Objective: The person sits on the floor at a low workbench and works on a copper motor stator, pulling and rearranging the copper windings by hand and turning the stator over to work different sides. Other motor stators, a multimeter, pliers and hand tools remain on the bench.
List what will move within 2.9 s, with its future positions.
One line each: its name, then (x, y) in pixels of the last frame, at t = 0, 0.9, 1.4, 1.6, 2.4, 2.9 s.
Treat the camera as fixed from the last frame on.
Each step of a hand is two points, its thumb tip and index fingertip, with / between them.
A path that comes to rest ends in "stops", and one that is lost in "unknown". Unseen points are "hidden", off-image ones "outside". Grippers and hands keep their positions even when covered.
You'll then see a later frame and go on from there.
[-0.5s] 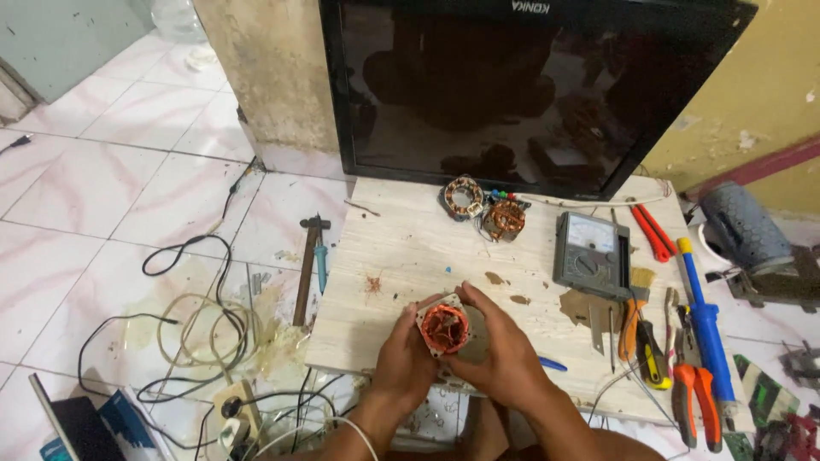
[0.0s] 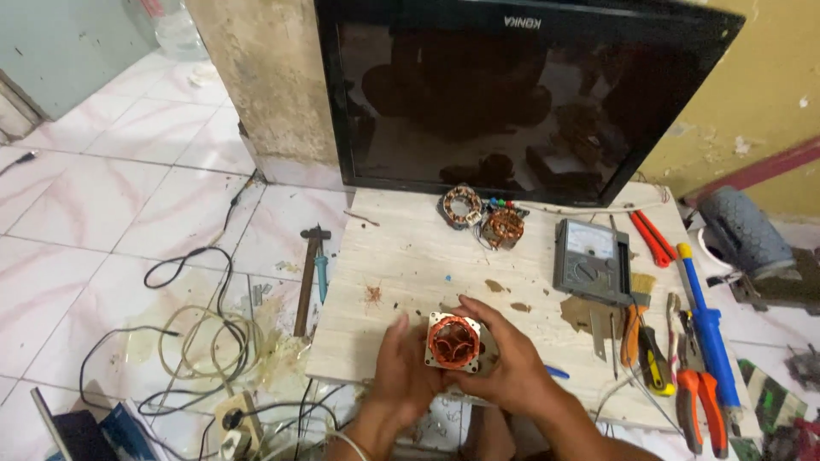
square metal stator with orange copper windings: (452, 342) (434, 339) (440, 338) stops
left hand: (407, 317)/(452, 320) (409, 327)/(433, 310) (417, 333)/(436, 317) (419, 336)/(437, 318) (423, 341)/(438, 327) (422, 337)/(440, 327)
right hand: (459, 386)/(463, 301) (441, 365)/(437, 356) (443, 359)/(438, 359) (442, 360)/(438, 359) (441, 363)/(444, 367) (446, 360)/(452, 362)

